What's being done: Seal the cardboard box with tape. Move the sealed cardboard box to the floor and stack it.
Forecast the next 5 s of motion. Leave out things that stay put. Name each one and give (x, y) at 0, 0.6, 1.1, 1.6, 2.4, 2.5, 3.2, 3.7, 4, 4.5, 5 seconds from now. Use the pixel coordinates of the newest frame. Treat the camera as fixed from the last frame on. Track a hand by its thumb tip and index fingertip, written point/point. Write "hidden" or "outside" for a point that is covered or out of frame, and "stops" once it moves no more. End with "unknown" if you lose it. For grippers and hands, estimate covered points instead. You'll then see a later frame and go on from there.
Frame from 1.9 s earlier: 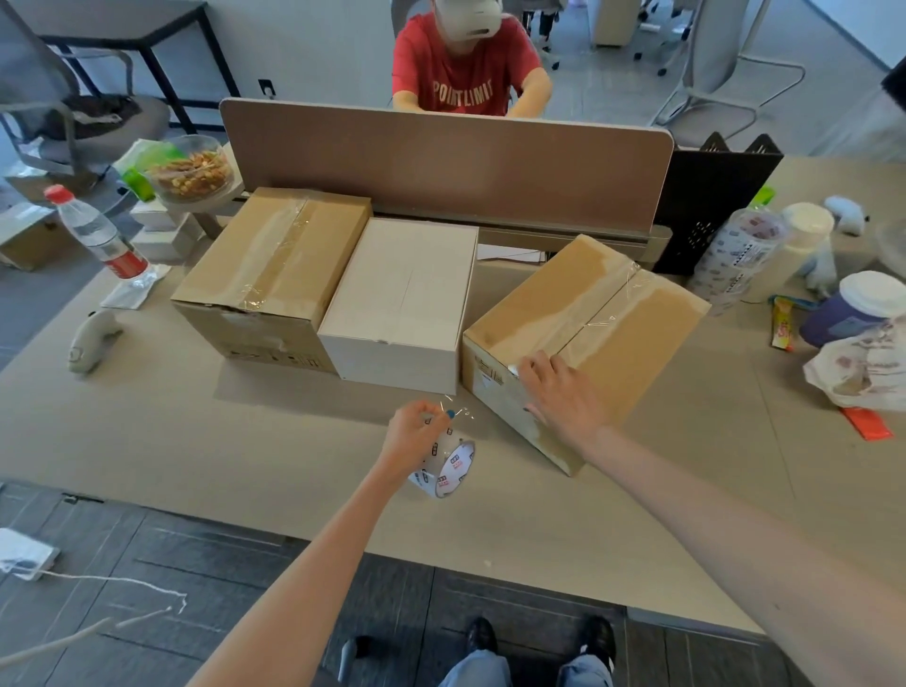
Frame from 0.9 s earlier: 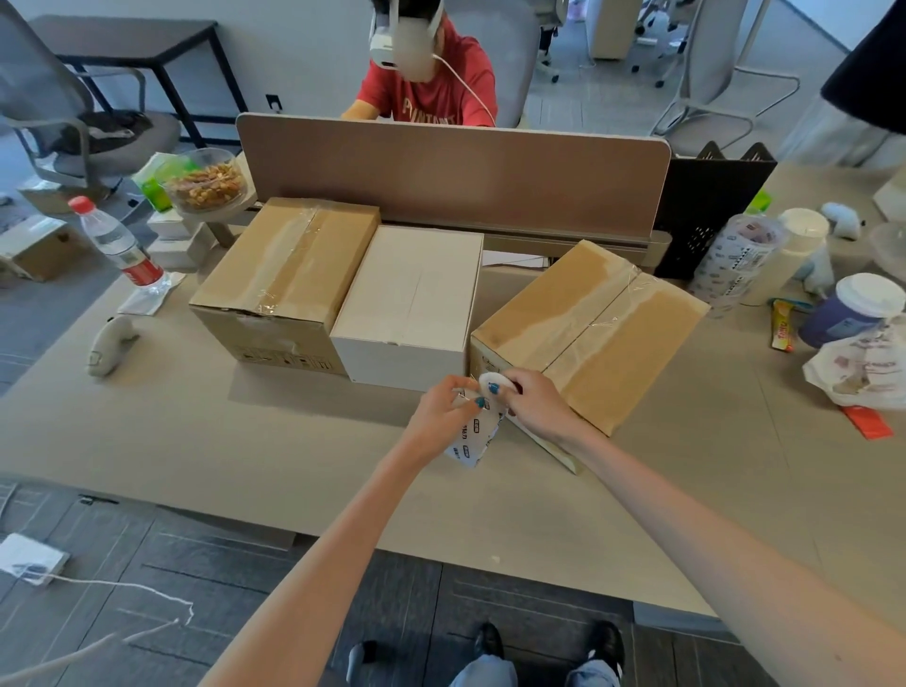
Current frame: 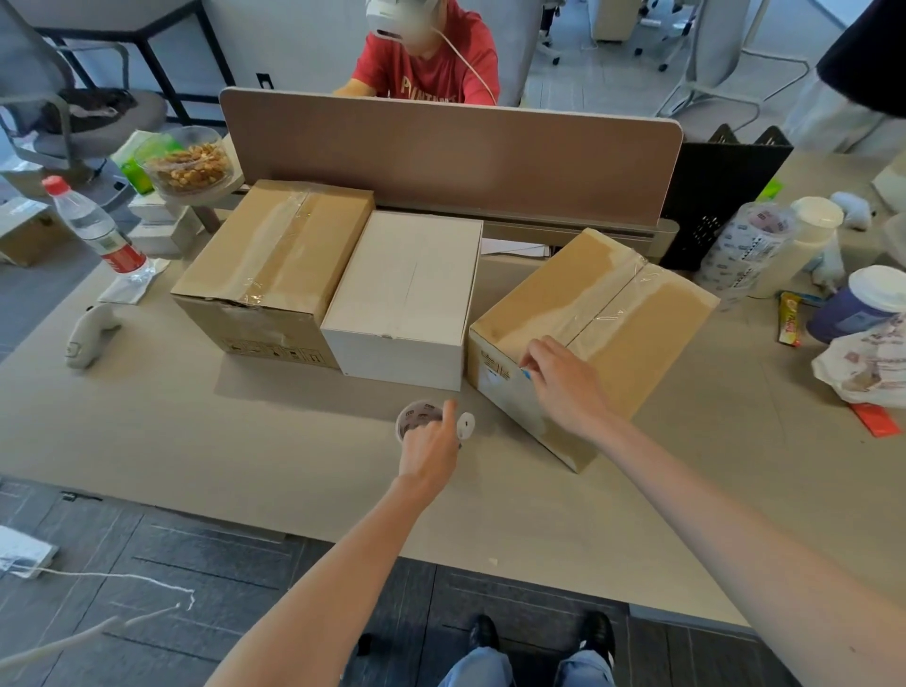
brown cardboard box with torn-paper patches: (589, 340) (594, 336) (600, 332) (612, 346) (609, 346) (609, 346) (610, 350) (622, 332) (649, 267) (509, 186) (232, 108)
left hand: (453, 439)/(449, 411) (529, 338)/(498, 355) (558, 350)/(487, 332) (552, 314)/(522, 273) (598, 323)/(603, 300) (595, 306)/(601, 284) (537, 321)/(511, 301) (548, 305)/(516, 272) (550, 244)/(522, 206) (391, 173)/(353, 118) (123, 96)/(92, 48)
right hand: (539, 364)/(527, 364) (598, 319)/(594, 304) (607, 321)/(613, 292) (634, 341)/(640, 333) (624, 343)/(622, 309) (631, 336)/(627, 303) (696, 354)/(709, 346) (701, 347)/(724, 322) (741, 284)/(773, 253) (606, 200)/(645, 149) (314, 113)/(372, 76)

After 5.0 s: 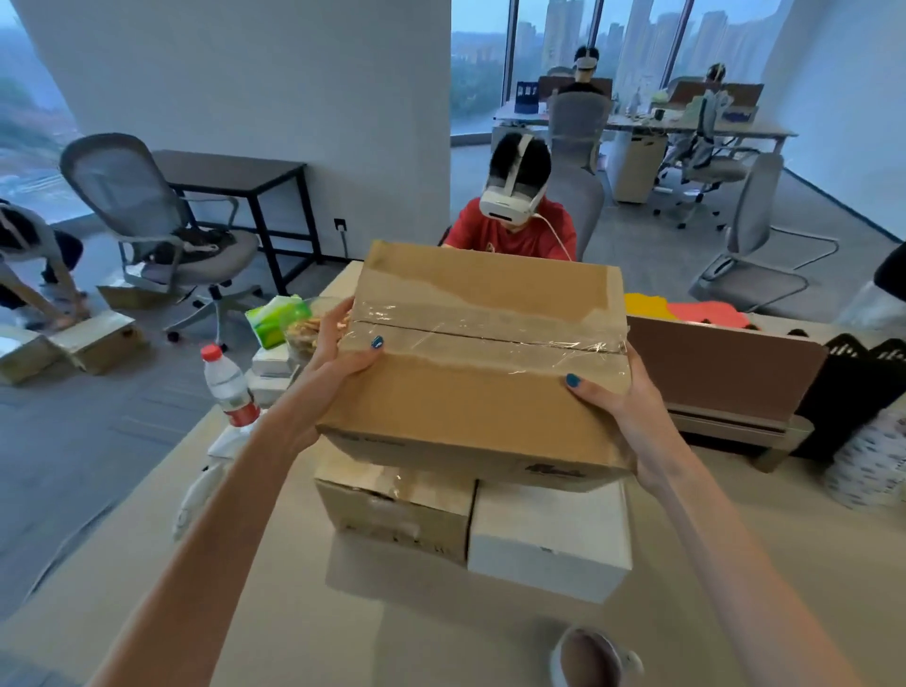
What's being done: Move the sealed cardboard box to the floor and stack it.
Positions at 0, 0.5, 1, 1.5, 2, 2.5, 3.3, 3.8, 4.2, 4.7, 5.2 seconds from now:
brown cardboard box with torn-paper patches: (484, 361) (364, 311) (173, 279) outside outside outside (97, 488) (175, 522) (185, 528) (186, 530) (196, 518)
left hand: (380, 341)/(355, 297) (260, 298)/(238, 256) (83, 260)/(71, 220) outside outside outside (79, 455)/(97, 434) (162, 490)/(177, 471) (172, 497)/(187, 479) (162, 503)/(174, 498) (197, 478)/(194, 458)
right hand: (566, 373)/(599, 330) (436, 317)/(466, 279) (238, 290)/(289, 257) (54, 248)/(101, 212) outside/(32, 206) outside (109, 511)/(140, 499) (180, 543)/(203, 535) (191, 549)/(220, 547) (202, 542)/(216, 547) (184, 547)/(199, 552)

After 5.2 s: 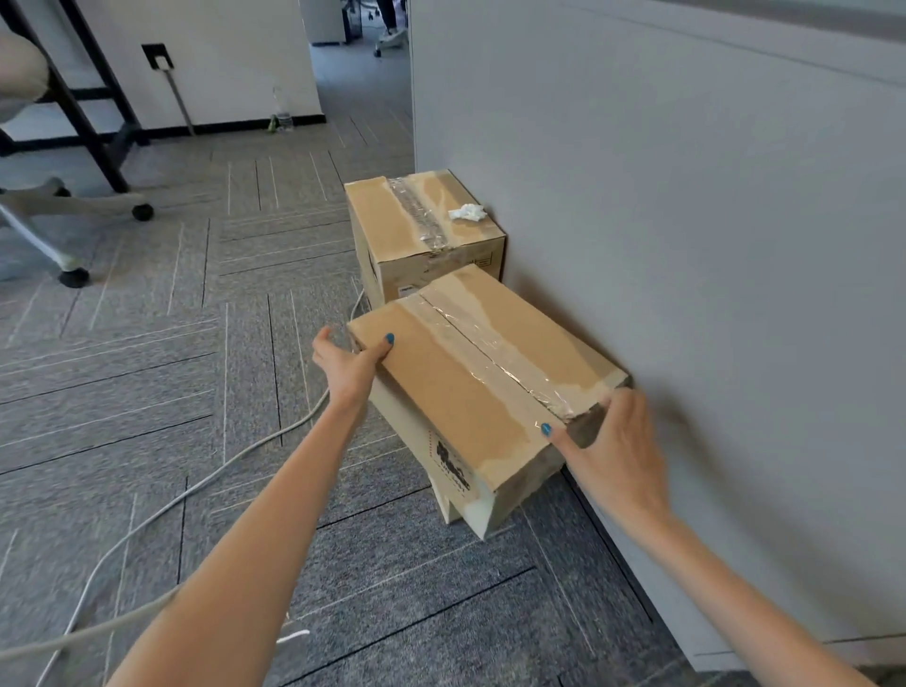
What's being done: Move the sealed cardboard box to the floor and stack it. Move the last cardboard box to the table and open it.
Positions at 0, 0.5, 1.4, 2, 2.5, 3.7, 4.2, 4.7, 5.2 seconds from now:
brown cardboard box with torn-paper patches: (481, 390) (491, 380) (502, 353) (496, 305) (496, 305) (496, 305) (496, 305) (496, 305) hidden
left hand: (395, 340)/(333, 327) (446, 347)/(386, 322) (445, 328)/(403, 298) (449, 327)/(406, 304) (418, 188)/(414, 186) unknown
right hand: (548, 425)/(597, 405) (547, 447)/(522, 384) (532, 420)/(518, 369) (516, 409)/(509, 347) (539, 117)/(530, 128) unknown

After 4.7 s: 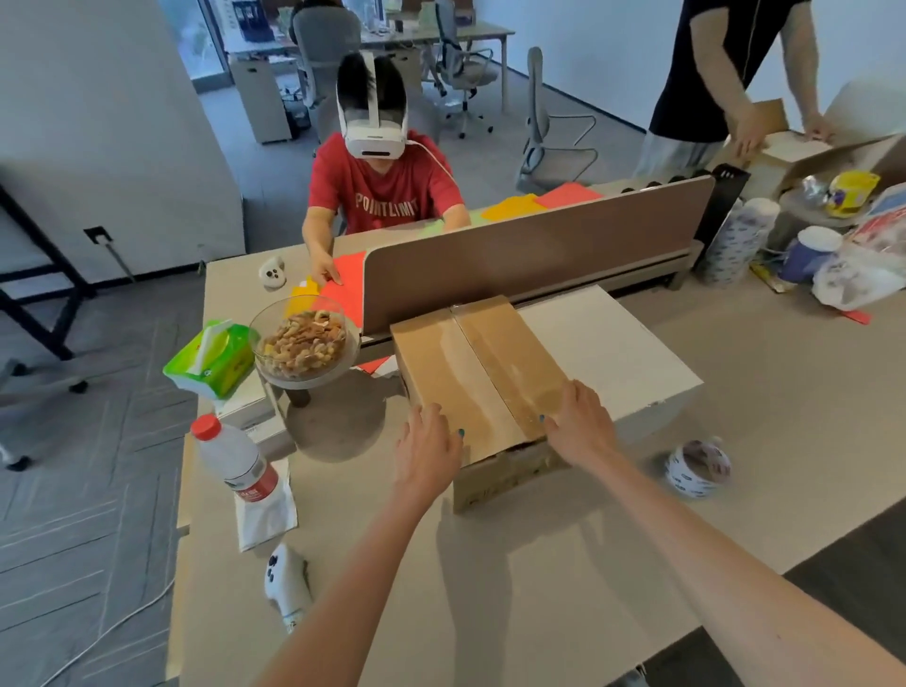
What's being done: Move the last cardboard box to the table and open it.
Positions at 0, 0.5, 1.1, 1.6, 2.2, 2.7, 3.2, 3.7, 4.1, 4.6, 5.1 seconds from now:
brown cardboard box with split flaps: (481, 397) (471, 401) (535, 382) (557, 371) (508, 384) (514, 384) (507, 384) (495, 403) (482, 423) (481, 420) (498, 419)
left hand: (456, 426)/(438, 406) (526, 455)/(453, 401) (622, 417)/(550, 373) (651, 398)/(592, 366) (594, 410)/(536, 413) (491, 427)/(483, 386) (514, 421)/(479, 396) (490, 451)/(490, 422) (475, 482)/(472, 452) (494, 436)/(486, 414) (520, 419)/(520, 434)
right hand: (549, 412)/(565, 384) (547, 438)/(563, 377) (644, 401)/(648, 347) (667, 390)/(669, 343) (626, 399)/(618, 368) (659, 364)/(650, 338) (634, 389)/(626, 361) (609, 409)/(600, 380) (609, 434)/(605, 407) (557, 406)/(548, 401) (579, 414)/(588, 418)

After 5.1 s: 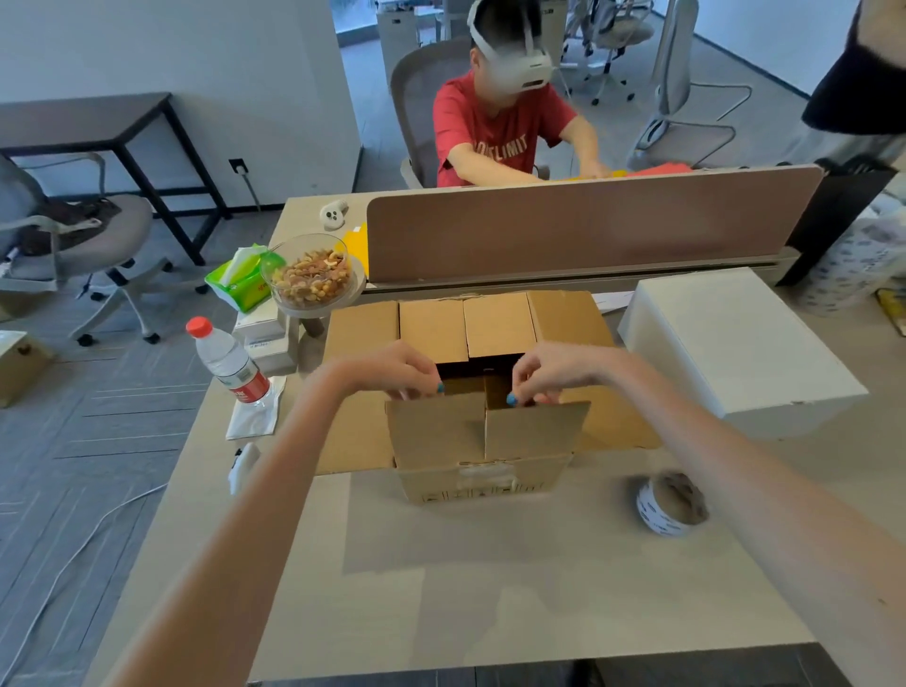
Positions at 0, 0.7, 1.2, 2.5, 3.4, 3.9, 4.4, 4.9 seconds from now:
brown cardboard box with split flaps: (478, 392) (475, 414) (475, 448) (477, 441) (481, 457) (479, 459) (486, 455) (487, 433)
left hand: (439, 385)/(434, 399) (464, 486)/(464, 453) (464, 534)/(447, 522) (452, 382)/(453, 348) (436, 331)/(432, 299) (433, 349)/(429, 352) (438, 344)/(438, 342) (527, 354)/(526, 341)
right hand: (507, 397)/(516, 404) (506, 487)/(512, 466) (514, 537)/(515, 507) (510, 372)/(499, 340) (519, 324)/(509, 287) (514, 348)/(510, 344) (518, 344)/(515, 339) (610, 358)/(602, 346)

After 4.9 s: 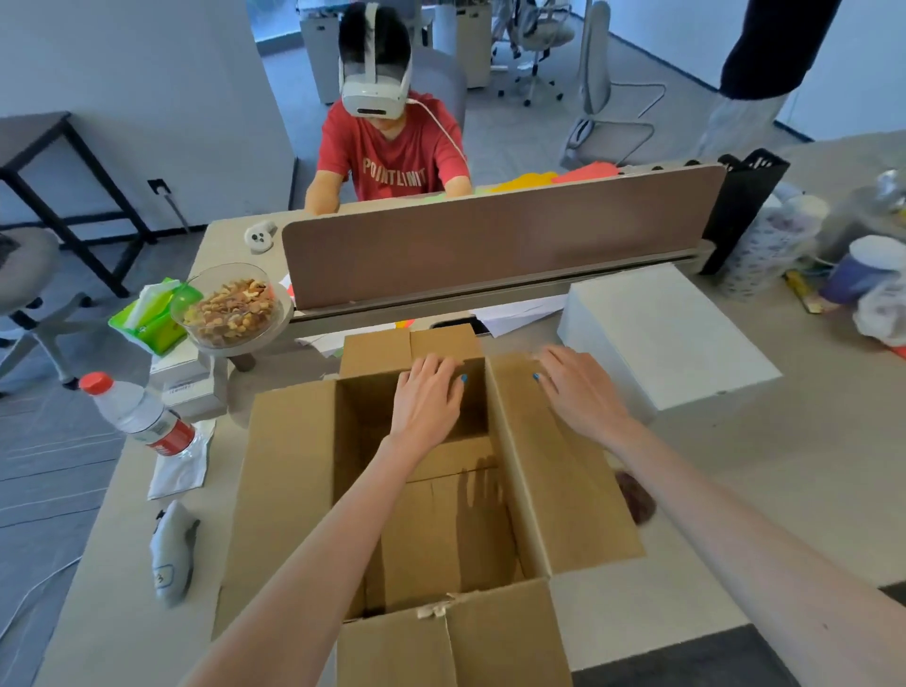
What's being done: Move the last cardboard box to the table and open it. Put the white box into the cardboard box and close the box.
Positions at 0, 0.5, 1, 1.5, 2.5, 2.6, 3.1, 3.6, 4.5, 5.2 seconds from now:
white box: (665, 347) (665, 347) (652, 347) (638, 354) (717, 282) (710, 279) (515, 341) (404, 454) (424, 462) (420, 475)
left hand: (459, 376)/(458, 362) (618, 356)/(612, 347) (660, 360)/(602, 342) (626, 356)/(584, 337) (689, 303)/(647, 245) (677, 305)/(632, 241) (464, 386)/(406, 307) (334, 515)/(300, 450) (378, 510)/(348, 460) (353, 520)/(370, 501)
right hand: (541, 371)/(533, 359) (682, 372)/(675, 358) (703, 358)/(752, 339) (684, 369)/(705, 361) (773, 323)/(802, 297) (766, 324)/(797, 295) (574, 387)/(606, 338) (452, 485)/(474, 425) (459, 492)/(480, 437) (475, 516)/(476, 473)

